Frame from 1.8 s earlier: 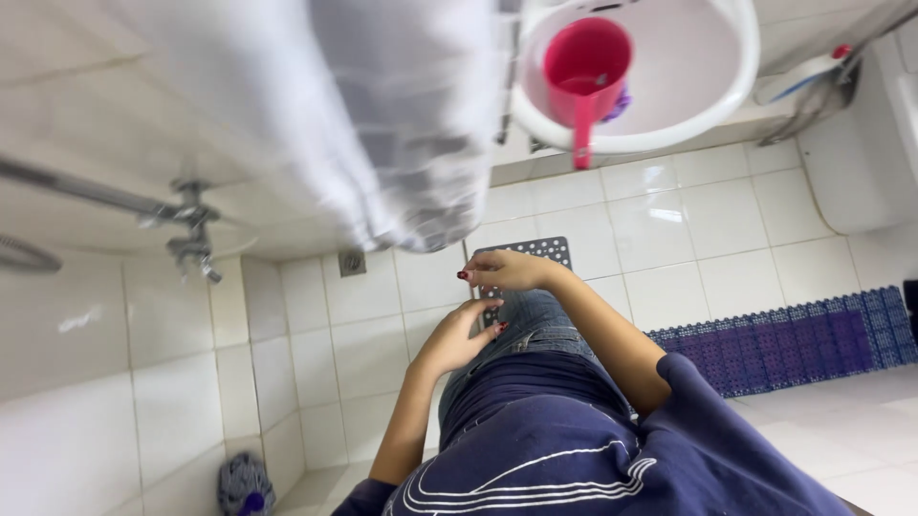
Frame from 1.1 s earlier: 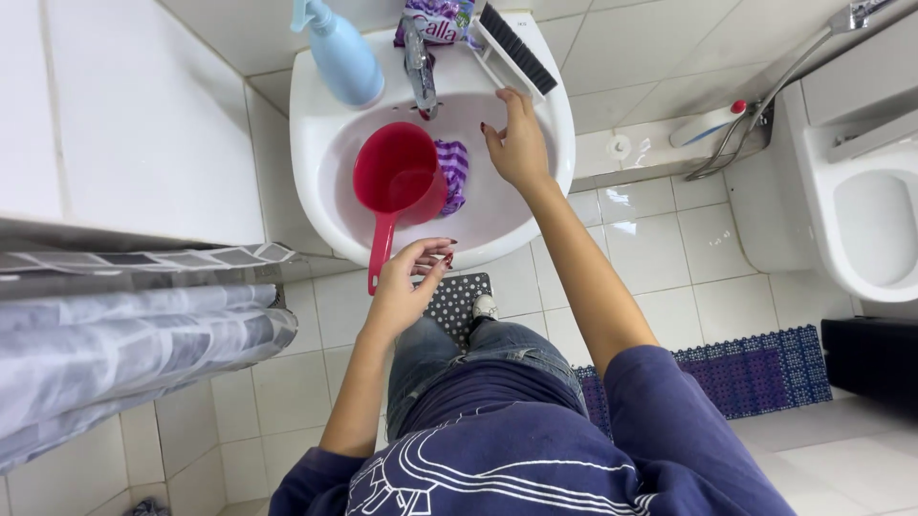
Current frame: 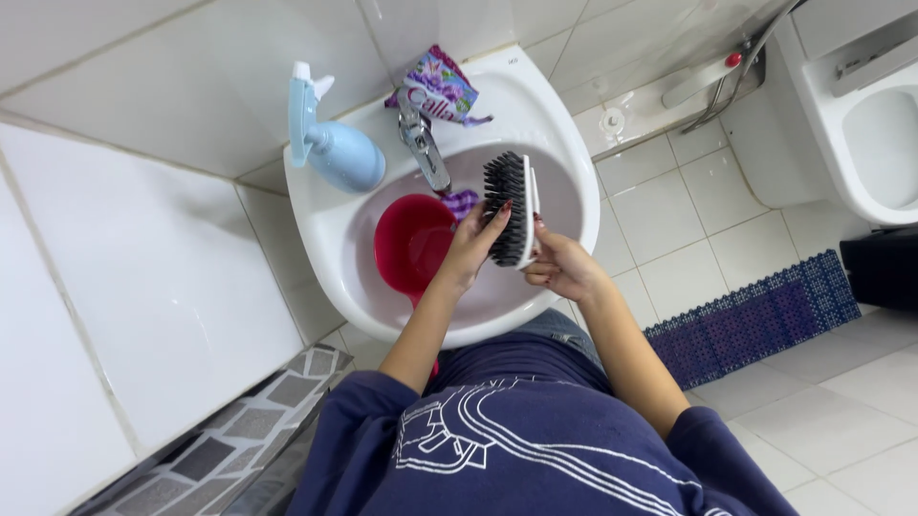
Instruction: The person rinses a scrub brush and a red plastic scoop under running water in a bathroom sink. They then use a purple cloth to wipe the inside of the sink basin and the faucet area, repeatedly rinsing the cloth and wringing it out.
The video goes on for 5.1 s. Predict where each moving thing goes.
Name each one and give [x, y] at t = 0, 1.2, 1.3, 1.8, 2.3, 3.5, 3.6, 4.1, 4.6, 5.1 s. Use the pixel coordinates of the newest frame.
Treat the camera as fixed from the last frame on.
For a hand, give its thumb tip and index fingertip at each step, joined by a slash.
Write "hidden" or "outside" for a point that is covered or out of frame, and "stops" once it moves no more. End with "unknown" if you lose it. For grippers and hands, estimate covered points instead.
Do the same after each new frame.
white scrub brush with black bristles: [512, 209] [448, 200] [450, 200] [434, 197] [446, 205] [460, 215] [461, 219] [455, 219] [459, 214] [441, 206]
chrome faucet lever: [409, 115] [393, 102] [393, 103] [409, 121] stops
left hand: [504, 212]/[502, 197] [451, 201]/[435, 195] [450, 200]/[433, 197] [443, 211]/[451, 200] [439, 210]/[444, 198] [445, 206]/[455, 193] [439, 208]/[459, 193] [428, 209]/[433, 196] [443, 205]/[450, 193] [432, 199]/[440, 185]
right hand: [538, 222]/[527, 239] [419, 108]/[397, 87] [419, 111]/[396, 91] [448, 207]/[446, 193] [435, 182]/[464, 159] [431, 186]/[440, 174] [432, 205]/[442, 178] [414, 188]/[442, 166] [449, 189]/[440, 172] [448, 205]/[440, 170]

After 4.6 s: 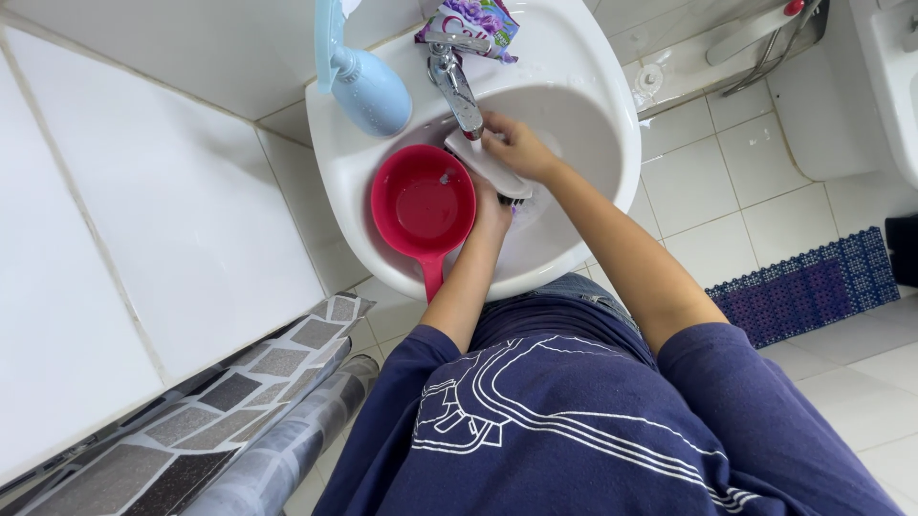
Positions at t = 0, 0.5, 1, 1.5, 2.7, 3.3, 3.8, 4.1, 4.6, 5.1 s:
white scrub brush with black bristles: [488, 166] [471, 155] [499, 147] [510, 156] [539, 168] [545, 187] [812, 158] [840, 182] [851, 92] [715, 75]
chrome faucet lever: [440, 57] [440, 57] [440, 57] [440, 57] [449, 83] [433, 51] stops
left hand: [471, 156]/[478, 145] [462, 147]/[469, 135] [494, 155]/[495, 146] [481, 165]/[479, 149] [516, 176]/[534, 171] [535, 195]/[539, 176] [774, 186]/[755, 123] [794, 207]/[772, 162] [702, 122]/[676, 100] [658, 111]/[642, 103]
right hand: [480, 136]/[470, 118] [479, 152]/[472, 112] [498, 135]/[504, 138] [505, 136]/[493, 154] [445, 93]/[457, 85] [576, 148]/[607, 109] [783, 168]/[761, 154] [813, 190]/[805, 187] [810, 135]/[831, 125] [692, 85]/[698, 90]

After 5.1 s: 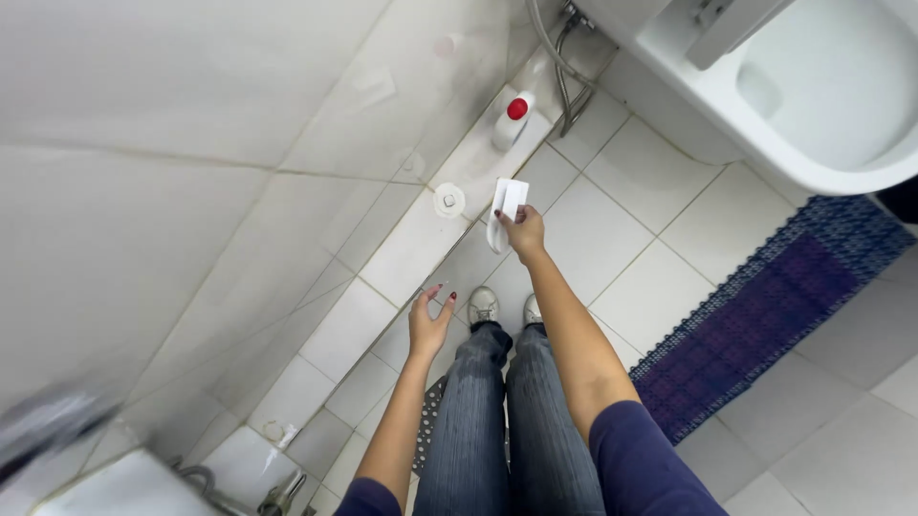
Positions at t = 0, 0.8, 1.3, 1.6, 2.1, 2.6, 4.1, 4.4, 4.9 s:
white scrub brush with black bristles: [506, 212] [523, 148] [514, 141] stops
left hand: [455, 298]/[439, 287] [465, 249]/[460, 239] [476, 282]/[473, 274] [484, 306]/[481, 295] [422, 468]/[411, 438] outside outside outside outside
right hand: [498, 213]/[513, 209] [520, 147]/[520, 145] [525, 178]/[526, 194] [509, 314]/[509, 339] [447, 342]/[434, 357] outside outside outside outside

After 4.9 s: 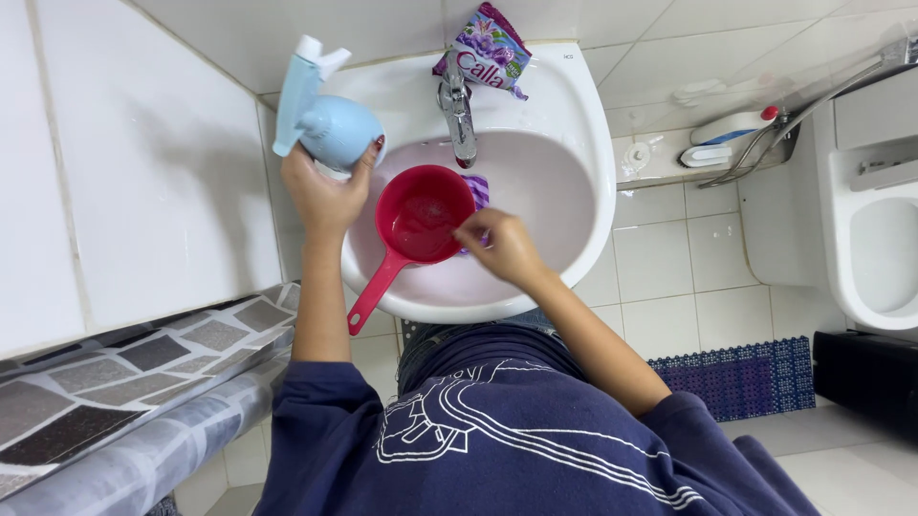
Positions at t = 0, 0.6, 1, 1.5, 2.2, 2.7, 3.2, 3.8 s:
light blue spray bottle: [337, 129] [338, 120] [418, 214] [677, 272] [725, 233] [696, 171] [688, 148] [670, 143]
left hand: [374, 144]/[323, 120] [373, 135]/[314, 90] [429, 253]/[409, 187] [656, 311]/[703, 247] [710, 254]/[711, 204] [692, 197]/[684, 195] [636, 211]/[632, 215] [684, 203]/[683, 192]
right hand: [459, 237]/[462, 234] [472, 205]/[473, 198] [511, 209]/[507, 197] [729, 274]/[734, 243] [765, 229]/[757, 218] [696, 173]/[705, 165] [684, 149]/[712, 141] [657, 211]/[671, 197]

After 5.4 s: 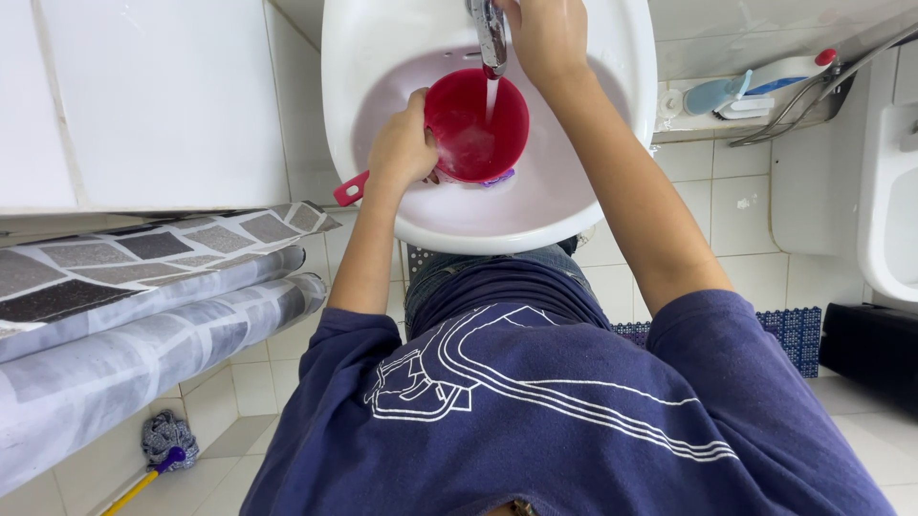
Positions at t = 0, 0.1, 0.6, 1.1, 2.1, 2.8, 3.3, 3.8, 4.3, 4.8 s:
red plastic scoop: [475, 126] [476, 122] [473, 120] [473, 123] [434, 108] [411, 97] [410, 106] [420, 118] [489, 124] [505, 103]
purple striped cloth: [498, 178] [498, 178] [498, 178] [498, 178] [498, 178] [489, 145] [493, 110] [506, 107] [562, 107] [598, 118]
left hand: [423, 135]/[425, 89] [422, 131]/[424, 81] [428, 132]/[431, 74] [434, 137]/[445, 85] [438, 164]/[379, 87] [416, 175]/[336, 119] [417, 180]/[332, 131] [430, 184]/[354, 141] [460, 152]/[466, 174] [465, 122]/[468, 140]

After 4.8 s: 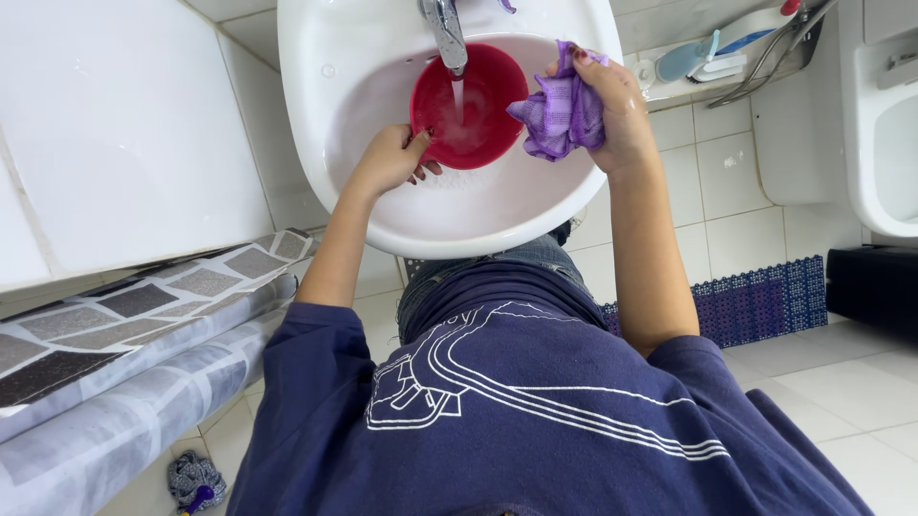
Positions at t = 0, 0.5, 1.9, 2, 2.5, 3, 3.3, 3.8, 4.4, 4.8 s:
red plastic scoop: [468, 107] [420, 129] [474, 145] [473, 152] [416, 169] [366, 89] [323, 72] [348, 69] [318, 82] [329, 84]
purple striped cloth: [559, 112] [520, 118] [423, 161] [423, 139] [477, 127] [462, 122] [444, 113] [460, 207] [438, 224] [510, 109]
left hand: [428, 133]/[435, 150] [418, 186]/[373, 140] [393, 185]/[398, 170] [395, 185]/[408, 160] [347, 191]/[361, 159] [357, 179]/[342, 160] [332, 157]/[321, 148] [347, 155]/[337, 144] [331, 169]/[336, 168] [339, 175]/[348, 175]
right hand: [581, 60]/[557, 68] [537, 90]/[525, 85] [423, 162]/[411, 130] [418, 145]/[417, 112] [469, 109]/[462, 102] [467, 78]/[455, 90] [441, 78]/[443, 93] [475, 228]/[451, 217] [449, 243]/[430, 218] [520, 89]/[501, 95]

